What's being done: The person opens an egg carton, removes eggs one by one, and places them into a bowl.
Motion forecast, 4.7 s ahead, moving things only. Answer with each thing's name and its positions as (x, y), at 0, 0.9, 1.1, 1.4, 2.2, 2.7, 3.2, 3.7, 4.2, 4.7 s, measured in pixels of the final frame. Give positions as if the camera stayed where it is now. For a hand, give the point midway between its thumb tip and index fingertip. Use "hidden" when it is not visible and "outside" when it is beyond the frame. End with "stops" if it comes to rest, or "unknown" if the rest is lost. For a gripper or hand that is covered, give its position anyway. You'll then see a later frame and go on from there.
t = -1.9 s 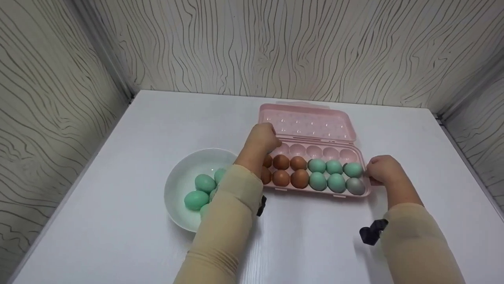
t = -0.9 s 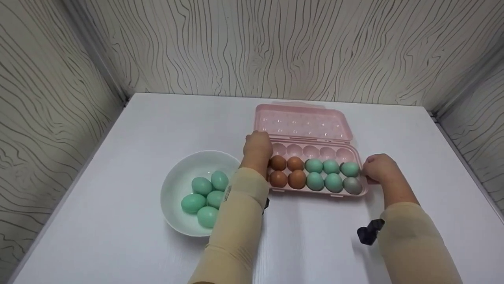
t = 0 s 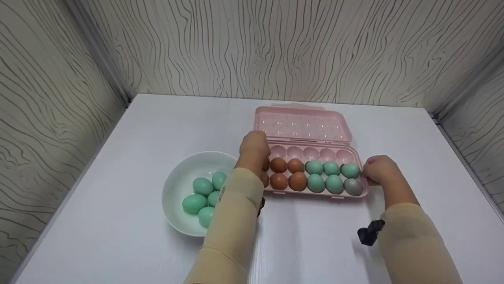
pale gray egg: hidden (272, 141) (267, 137) (261, 133) (243, 146) (241, 164) (234, 176) (235, 183) (232, 190) (229, 188)
left hand: (271, 159) (278, 146) (275, 142) (269, 141) (252, 152) (250, 170) (244, 182) (242, 190) (240, 194) (235, 192)

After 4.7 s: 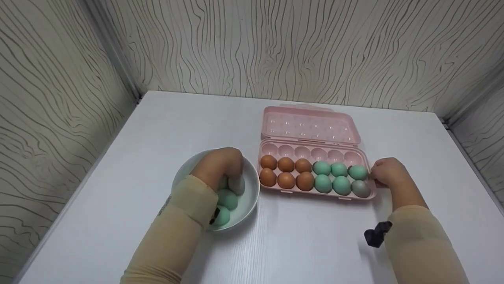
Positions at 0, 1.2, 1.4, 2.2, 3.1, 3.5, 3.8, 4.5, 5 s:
mint green egg: (358, 173) (358, 173) (358, 173) (358, 173) (354, 171) (356, 169) (357, 166) (338, 152) (316, 154)
left hand: (242, 189) (254, 162) (258, 157) (280, 138) (293, 151) (293, 155) (294, 155) (303, 154) (311, 153)

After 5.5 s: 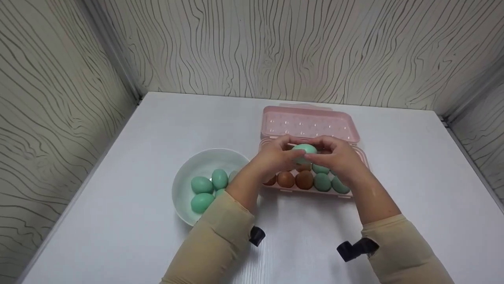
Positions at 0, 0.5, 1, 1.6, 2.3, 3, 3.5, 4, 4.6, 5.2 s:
mint green egg: (304, 153) (300, 151) (285, 144) (262, 149) (240, 159) (232, 166) (232, 170) stops
left hand: (312, 156) (308, 155) (294, 149) (272, 155) (250, 165) (240, 173) (239, 179) (236, 178) (238, 163) (258, 151)
right hand: (310, 158) (309, 156) (317, 155) (324, 154) (328, 153) (330, 152) (331, 152) (332, 154) (333, 153) (337, 151)

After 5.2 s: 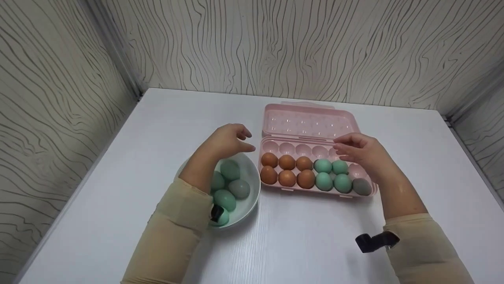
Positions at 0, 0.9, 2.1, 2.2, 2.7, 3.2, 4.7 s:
mint green egg: (340, 167) (340, 167) (339, 167) (339, 167) (341, 165) (349, 157) (301, 155)
left hand: (259, 149) (287, 144) (300, 158) (300, 159) (299, 159) (299, 159) (313, 163)
right hand: (339, 150) (347, 156) (340, 172) (340, 173) (345, 169) (352, 159) (308, 159)

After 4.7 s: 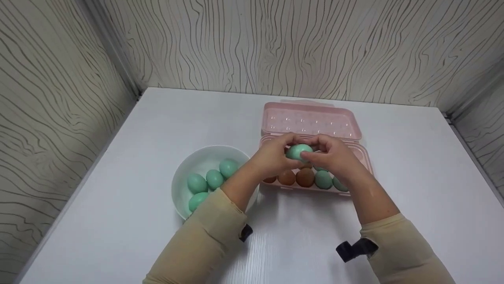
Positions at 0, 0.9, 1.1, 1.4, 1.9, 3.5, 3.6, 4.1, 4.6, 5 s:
mint green egg: (299, 153) (281, 147) (274, 145) (259, 153) (249, 178) hidden hidden hidden (233, 204) (233, 204)
left hand: (311, 161) (292, 157) (286, 156) (270, 164) (256, 187) unknown
right hand: (307, 158) (314, 153) (318, 152) (323, 152) (327, 151) stops

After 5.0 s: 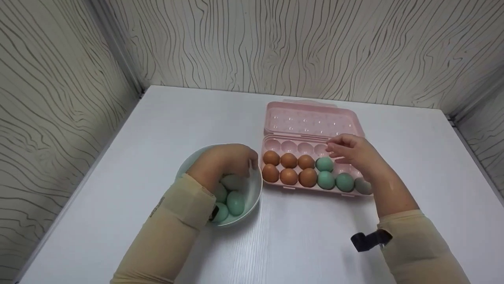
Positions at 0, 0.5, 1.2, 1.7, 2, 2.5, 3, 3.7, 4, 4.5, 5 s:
mint green egg: (324, 164) (324, 164) (324, 164) (322, 164) (321, 164) (326, 158) (325, 147) (297, 145) (290, 144) (287, 146) (264, 142)
left hand: (256, 179) (266, 159) (270, 141) (271, 143) (274, 144) (274, 144) (280, 146) (299, 152) (300, 154) (297, 154) (276, 152)
right hand: (333, 151) (334, 149) (331, 158) (327, 168) (327, 168) (329, 163) (327, 152) (301, 149) (296, 150) (295, 150) (306, 148)

